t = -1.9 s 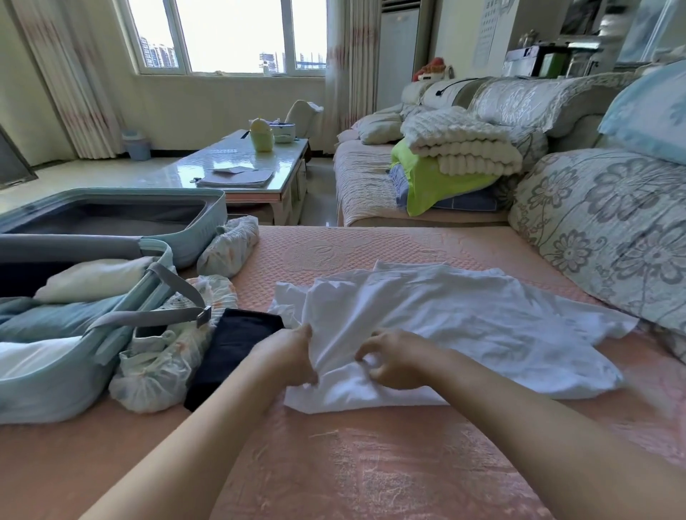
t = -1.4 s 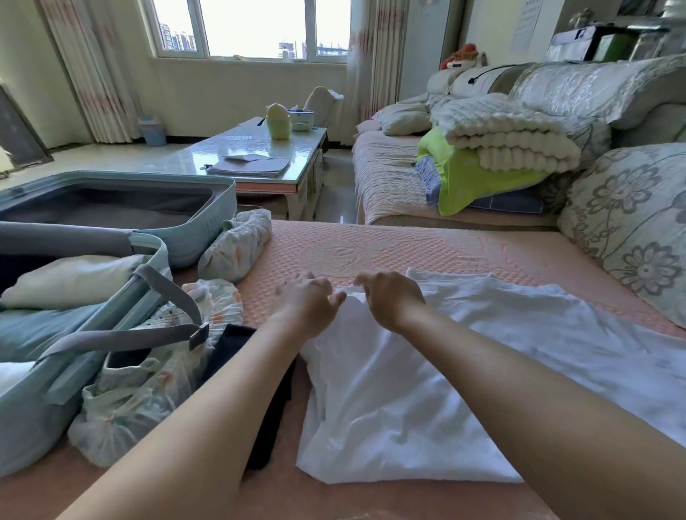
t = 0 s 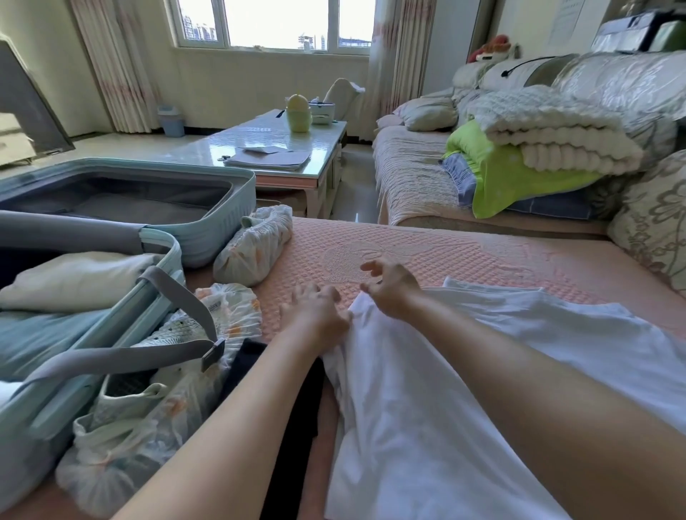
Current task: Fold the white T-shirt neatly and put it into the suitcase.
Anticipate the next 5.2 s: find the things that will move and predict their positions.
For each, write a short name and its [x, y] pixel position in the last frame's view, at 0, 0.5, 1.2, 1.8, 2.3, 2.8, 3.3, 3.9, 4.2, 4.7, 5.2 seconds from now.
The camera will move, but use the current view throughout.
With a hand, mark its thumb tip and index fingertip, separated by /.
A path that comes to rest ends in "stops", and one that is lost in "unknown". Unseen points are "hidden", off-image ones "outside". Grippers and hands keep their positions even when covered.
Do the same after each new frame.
white T-shirt: [472, 413] [535, 405] [622, 430] outside [630, 498] [610, 484] [627, 490] outside outside [675, 492] [644, 483]
left hand: [348, 309]/[337, 295] [363, 296]/[353, 307] [562, 437]/[531, 378] [555, 515]/[567, 513] [536, 378]/[526, 375] [525, 379]/[493, 326] [568, 437]/[534, 372] outside/[642, 488] outside outside outside
right hand: [364, 282]/[359, 273] [388, 331]/[386, 304] [621, 365]/[639, 336] outside/[610, 493] [671, 392]/[664, 377] outside [654, 442]/[655, 432] outside outside outside outside

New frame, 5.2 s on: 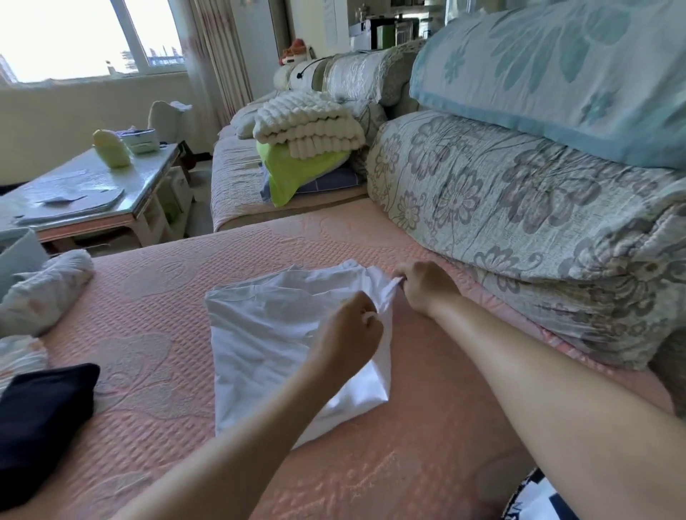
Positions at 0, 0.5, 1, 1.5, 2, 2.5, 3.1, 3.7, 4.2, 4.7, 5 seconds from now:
white T-shirt: [295, 343] [264, 377] [273, 371] [265, 359] [258, 370] [285, 371] [250, 356] [269, 377] [259, 378] [253, 365] [254, 399]
left hand: [367, 319]/[368, 322] [215, 421]/[219, 413] [215, 365]/[235, 321] [167, 332]/[186, 328] [175, 326]/[209, 312] [255, 333]/[248, 300] [246, 408]/[257, 372] [229, 384]/[237, 392] [196, 437]/[196, 436] [271, 451]/[281, 424] [202, 397]/[209, 407]
right hand: [403, 278]/[393, 283] [216, 326]/[180, 286] [247, 359]/[255, 337] [239, 404]/[218, 396] [249, 320]/[237, 319] [280, 304]/[284, 278] [254, 421]/[249, 365] [346, 410]/[305, 375] [322, 401]/[294, 427] [315, 408]/[276, 411] [242, 433]/[285, 428]

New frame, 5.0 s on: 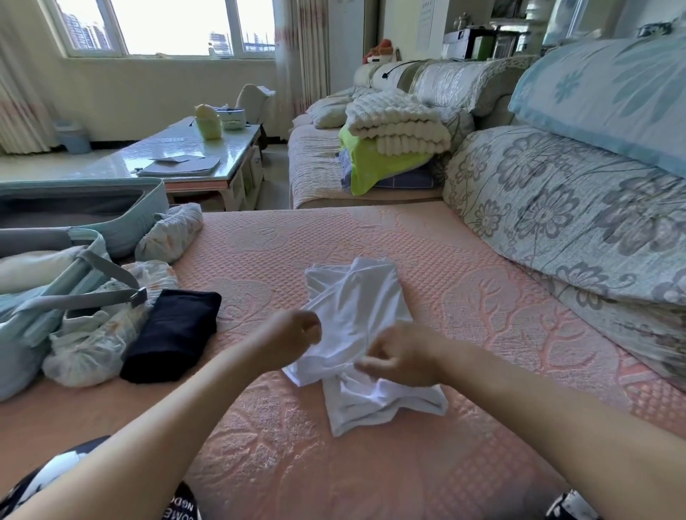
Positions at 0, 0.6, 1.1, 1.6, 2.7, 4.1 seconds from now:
white T-shirt: [359, 343] [365, 349] [368, 347] [368, 337] [367, 306] [361, 301]
left hand: [314, 333]/[319, 342] [307, 294]/[312, 305] [362, 356]/[356, 313] [373, 379]/[375, 337] [347, 294]/[357, 280] [326, 277]/[321, 254]
right hand: [356, 363]/[382, 371] [316, 338]/[317, 312] [370, 340]/[362, 330] [382, 401]/[368, 367] [395, 287]/[394, 268] [394, 280]/[401, 280]

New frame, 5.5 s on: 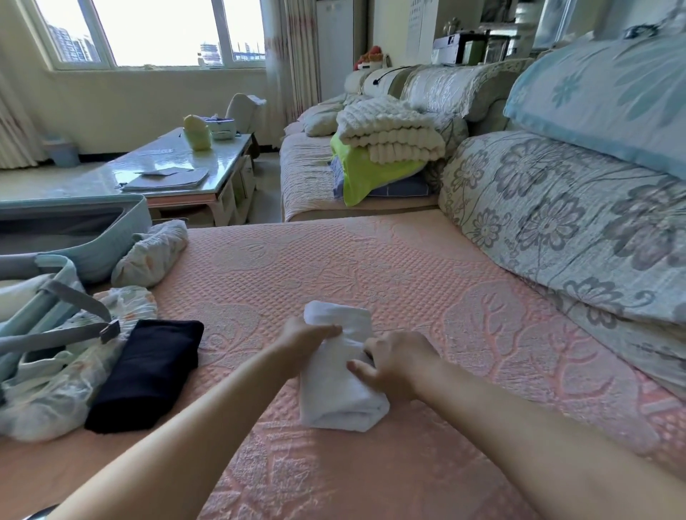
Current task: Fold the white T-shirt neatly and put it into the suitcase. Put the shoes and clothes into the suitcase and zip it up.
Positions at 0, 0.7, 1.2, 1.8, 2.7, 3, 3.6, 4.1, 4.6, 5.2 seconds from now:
white T-shirt: [338, 370] [232, 310] [207, 299] [193, 301] [291, 250] stops
gray fabric suitcase divider: hidden [5, 227] [5, 227] [5, 227] [5, 227] [5, 227] [5, 227] [142, 241] [117, 227] [107, 194]
light blue suitcase: [48, 268] [48, 268] [48, 268] [48, 268] outside [61, 278] [119, 297] stops
left hand: [342, 331]/[330, 329] [199, 274]/[204, 256] [187, 266]/[179, 248] [98, 243]/[112, 228] [60, 267]/[59, 263] [138, 259]/[136, 258] [173, 236]/[175, 231] [174, 248]/[181, 239] [159, 224]/[159, 178] [118, 191]/[133, 184]
right hand: [348, 360]/[372, 359] [222, 297]/[264, 245] [198, 270]/[216, 261] [135, 247]/[141, 239] [106, 263]/[96, 260] [180, 258]/[166, 256] [209, 229]/[214, 232] [211, 253]/[228, 250] [179, 232]/[175, 217] [148, 208]/[145, 205]

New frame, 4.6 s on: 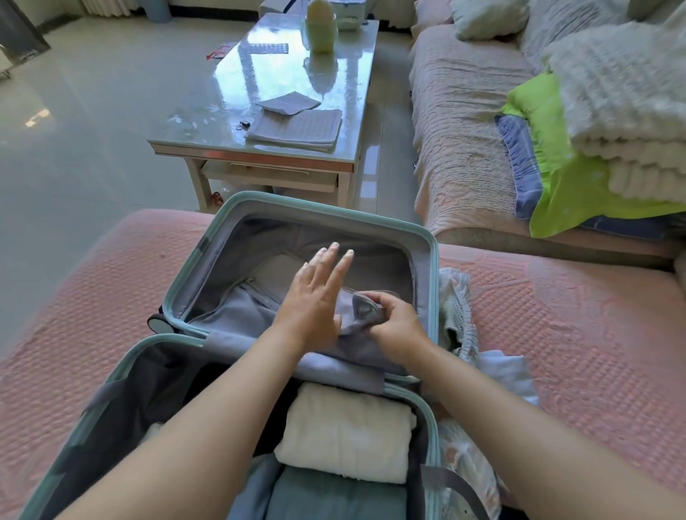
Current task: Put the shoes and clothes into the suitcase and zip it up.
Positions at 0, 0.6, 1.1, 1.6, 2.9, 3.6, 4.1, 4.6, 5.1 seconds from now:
shoe in patterned cover: [457, 313] [457, 313] [457, 313] [457, 313] [453, 328] [381, 267] [356, 288] [342, 294] [342, 294]
shoe in patterned cover: [467, 477] [467, 477] [467, 477] [467, 477] [467, 477] [467, 477] [467, 477] [467, 477] outside
gray fabric suitcase divider: [289, 306] [317, 351] [318, 428] [280, 425] stops
left hand: [340, 316]/[348, 251] [342, 369]/[359, 355] [297, 490]/[299, 479] [280, 411]/[300, 392] [442, 349]/[442, 313] [378, 292]/[367, 267] [345, 330]/[340, 300] [387, 336]/[392, 319] [454, 445]/[437, 430]
right hand: [363, 330]/[357, 301] [373, 390]/[373, 393] outside [321, 449]/[303, 385] [459, 353]/[477, 311] [403, 294]/[406, 253] [354, 329]/[357, 296] [427, 336]/[410, 322] [450, 453]/[451, 414]

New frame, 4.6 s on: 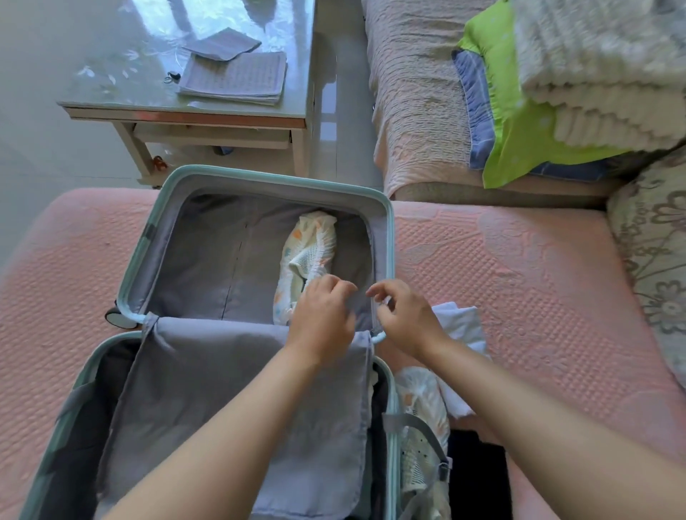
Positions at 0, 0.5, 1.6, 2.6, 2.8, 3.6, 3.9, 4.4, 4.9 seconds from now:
white T-shirt: [459, 343] [459, 343] [459, 343] [459, 343] [459, 343] [459, 343] [459, 343] [466, 360] [456, 371]
shoe in patterned cover: [303, 266] [303, 266] [303, 266] [300, 263] [275, 264] [309, 263] [310, 262] [314, 255] [314, 255]
shoe in patterned cover: [422, 445] [414, 461] [417, 289] [343, 283] [327, 274] [354, 264] [355, 267] [362, 261] [362, 261]
left hand: [346, 311]/[351, 294] [410, 396]/[397, 384] [422, 246]/[397, 233] [274, 267]/[293, 250] [257, 264]/[271, 250] [309, 286]/[319, 257] [312, 281]/[318, 256] [433, 312]/[442, 291] [449, 340]/[435, 326]
right hand: [384, 307]/[368, 295] [409, 399]/[409, 366] [437, 290]/[444, 253] [360, 282]/[349, 257] [351, 271]/[341, 245] [332, 287]/[340, 265] [335, 288]/[340, 260] [468, 323]/[479, 311] [459, 347]/[461, 319]

